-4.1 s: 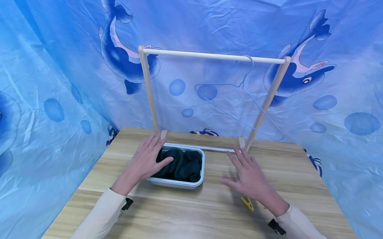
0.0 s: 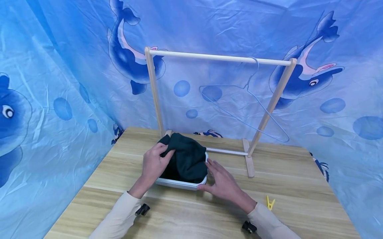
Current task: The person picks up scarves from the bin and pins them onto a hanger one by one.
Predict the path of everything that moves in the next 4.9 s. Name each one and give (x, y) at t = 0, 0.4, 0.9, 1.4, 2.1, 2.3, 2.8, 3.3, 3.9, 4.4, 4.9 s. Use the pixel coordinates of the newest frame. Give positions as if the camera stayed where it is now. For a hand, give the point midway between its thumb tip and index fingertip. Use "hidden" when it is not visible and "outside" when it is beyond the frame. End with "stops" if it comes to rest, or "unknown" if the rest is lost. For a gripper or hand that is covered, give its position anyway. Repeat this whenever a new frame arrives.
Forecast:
dark green scarf: (184, 158) (183, 155) (181, 152) (178, 144) (178, 139) (178, 139) (178, 138) (179, 138) (181, 139) (186, 138) (190, 143)
light blue wire hanger: (245, 104) (245, 104) (245, 104) (245, 104) (245, 104) (245, 104) (245, 104) (245, 105) (247, 96) (242, 98) (230, 111)
left hand: (170, 149) (168, 145) (166, 137) (162, 129) (161, 122) (160, 120) (160, 120) (161, 117) (163, 117) (166, 114) (170, 118)
right hand: (198, 176) (198, 175) (198, 175) (203, 171) (246, 124) (257, 114) (263, 108) (263, 110) (270, 100) (269, 104) (257, 116)

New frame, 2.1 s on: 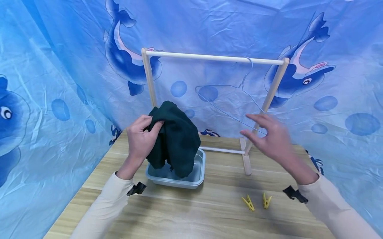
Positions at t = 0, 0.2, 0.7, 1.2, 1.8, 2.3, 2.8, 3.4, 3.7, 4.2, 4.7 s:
dark green scarf: (174, 138) (174, 138) (174, 137) (176, 137) (177, 139) (182, 137) (186, 142) (191, 144) (193, 144) (199, 147) (198, 148)
light blue wire hanger: (240, 104) (240, 104) (240, 104) (241, 104) (242, 96) (237, 97) (226, 110) (210, 121) (206, 123) stops
left hand: (158, 122) (157, 120) (157, 120) (157, 117) (159, 117) (162, 114) (167, 118) (169, 113) (175, 115) (183, 124) (184, 125)
right hand: (240, 123) (252, 113) (258, 107) (258, 109) (264, 99) (263, 103) (252, 115) (233, 127) (227, 132) stops

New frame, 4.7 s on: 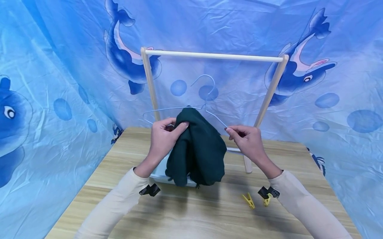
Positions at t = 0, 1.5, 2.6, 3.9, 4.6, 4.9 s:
dark green scarf: (196, 147) (189, 150) (191, 160) (195, 159) (197, 159) (196, 156)
light blue wire hanger: (202, 120) (191, 126) (190, 127) (193, 123) (195, 124) (195, 126)
left hand: (183, 123) (181, 118) (194, 145) (166, 136) (167, 145) (169, 133)
right hand: (225, 131) (216, 138) (215, 138) (220, 132) (222, 134) (222, 136)

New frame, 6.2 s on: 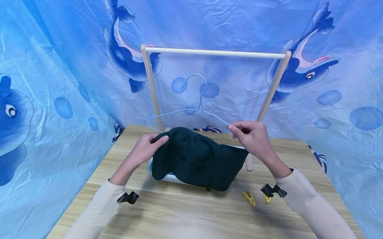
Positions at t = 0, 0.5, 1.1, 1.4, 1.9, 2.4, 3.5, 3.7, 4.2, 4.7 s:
dark green scarf: (198, 159) (194, 154) (198, 160) (195, 162) (192, 160) (192, 160) (200, 154) (202, 153) (204, 156) (205, 155)
light blue wire hanger: (199, 120) (199, 120) (196, 119) (194, 118) (192, 117) (190, 116) (198, 111) (200, 110) (201, 110) (204, 110)
left hand: (159, 143) (160, 128) (172, 137) (211, 153) (215, 146) (225, 149) (189, 138) (191, 138) (188, 137) (177, 134)
right hand: (227, 129) (226, 130) (225, 127) (223, 127) (222, 128) (221, 125) (228, 120) (229, 120) (233, 118) (235, 117)

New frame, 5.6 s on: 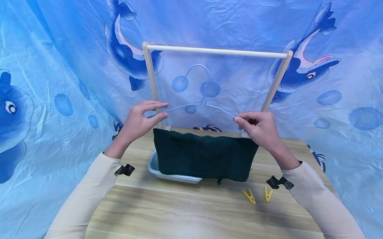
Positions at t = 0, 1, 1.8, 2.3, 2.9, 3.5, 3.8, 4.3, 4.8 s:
yellow clothespin: (268, 195) (268, 195) (268, 195) (268, 195) (268, 195) (268, 195) (268, 193) (268, 192) (266, 173)
left hand: (163, 110) (158, 115) (157, 112) stops
right hand: (233, 120) (235, 117) (257, 126) (275, 153) (270, 179) (264, 191) (264, 194) (266, 194) (264, 175)

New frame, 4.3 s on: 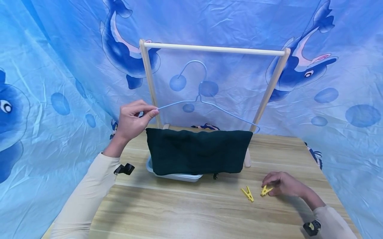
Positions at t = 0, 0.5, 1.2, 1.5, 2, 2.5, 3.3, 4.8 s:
yellow clothespin: (266, 191) (264, 172) (258, 158) (254, 153) (240, 144) (217, 134) (174, 126) (157, 129)
right hand: (263, 192) (262, 174) (259, 157) (255, 151) (241, 142) (216, 133) (171, 124) (150, 125)

